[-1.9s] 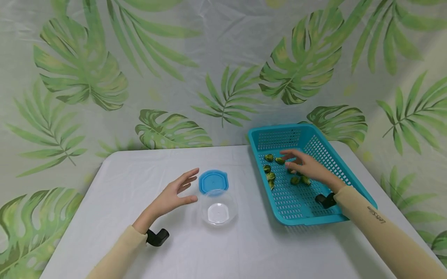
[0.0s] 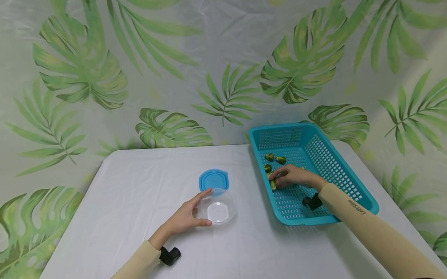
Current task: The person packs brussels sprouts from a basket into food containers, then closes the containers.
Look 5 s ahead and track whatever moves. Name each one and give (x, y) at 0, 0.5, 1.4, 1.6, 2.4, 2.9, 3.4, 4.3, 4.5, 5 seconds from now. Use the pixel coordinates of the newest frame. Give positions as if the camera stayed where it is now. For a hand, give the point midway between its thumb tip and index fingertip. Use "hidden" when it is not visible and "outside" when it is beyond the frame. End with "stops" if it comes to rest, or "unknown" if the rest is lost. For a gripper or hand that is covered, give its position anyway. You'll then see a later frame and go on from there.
brussels sprout: (273, 184) (277, 178) (276, 172) (272, 174) (243, 186) (228, 197) (220, 208) (211, 206) stops
right hand: (276, 180) (280, 173) (278, 168) (275, 168) (246, 181) (232, 192) (223, 203) (233, 191) (238, 185) (257, 170)

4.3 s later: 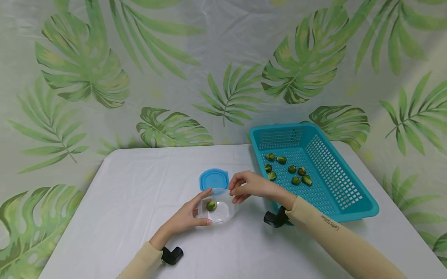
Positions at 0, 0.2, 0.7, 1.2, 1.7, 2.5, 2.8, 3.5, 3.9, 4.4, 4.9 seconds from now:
brussels sprout: (272, 176) (272, 176) (272, 176) (272, 176) (272, 176) (272, 176) (272, 176) (275, 168) (275, 167) (271, 167) (258, 171)
right hand: (234, 191) (239, 185) (258, 170) (272, 163) (280, 165) (276, 172) (275, 172) (278, 164) (279, 162) (274, 162) (262, 167)

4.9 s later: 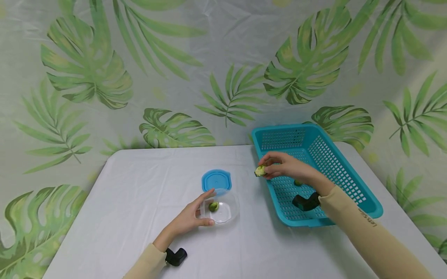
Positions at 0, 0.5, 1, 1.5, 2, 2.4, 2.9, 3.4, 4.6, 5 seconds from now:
brussels sprout: (260, 171) (248, 177) (235, 187) (227, 195) (223, 199) (221, 200) (225, 206) stops
right hand: (264, 167) (252, 172) (239, 182) (230, 191) (227, 195) (226, 196) (230, 191) (240, 179) (272, 158) (275, 157)

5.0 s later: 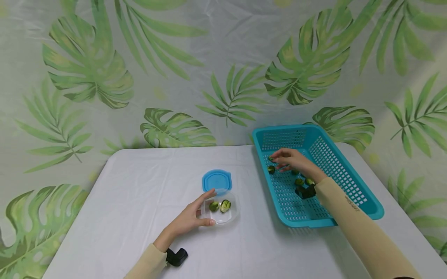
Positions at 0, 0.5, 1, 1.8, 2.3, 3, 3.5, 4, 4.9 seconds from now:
brussels sprout: (271, 170) (271, 170) (271, 170) (271, 169) (273, 164) (275, 163) (268, 167) (254, 177) (232, 198)
right hand: (276, 158) (276, 160) (275, 164) (275, 166) (277, 161) (278, 159) (271, 164) (258, 173) (235, 194)

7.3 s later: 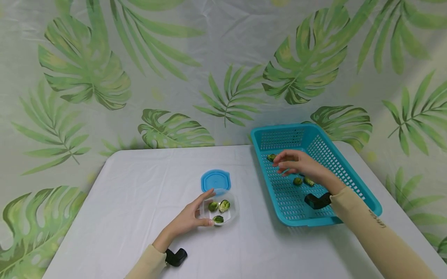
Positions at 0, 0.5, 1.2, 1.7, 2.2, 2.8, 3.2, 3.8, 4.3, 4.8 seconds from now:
brussels sprout: (298, 181) (298, 181) (298, 181) (298, 181) (297, 183) (295, 171) (291, 169) (284, 166) (270, 169) (255, 176)
right hand: (278, 164) (294, 164) (298, 172) (296, 177) (296, 177) (295, 169) (290, 166) (283, 165) (272, 167) (257, 174)

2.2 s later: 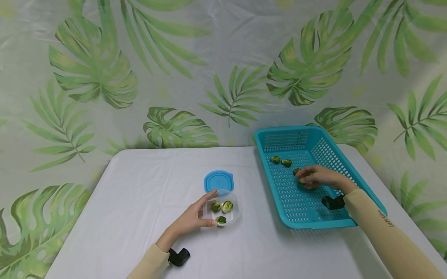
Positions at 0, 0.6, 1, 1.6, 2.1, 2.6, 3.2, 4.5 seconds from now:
brussels sprout: (301, 183) (299, 172) (295, 169) (288, 166) (274, 168) (259, 175) (238, 194) (230, 215)
right hand: (300, 178) (299, 170) (294, 167) (287, 165) (276, 167) (261, 173) (241, 191) (236, 196)

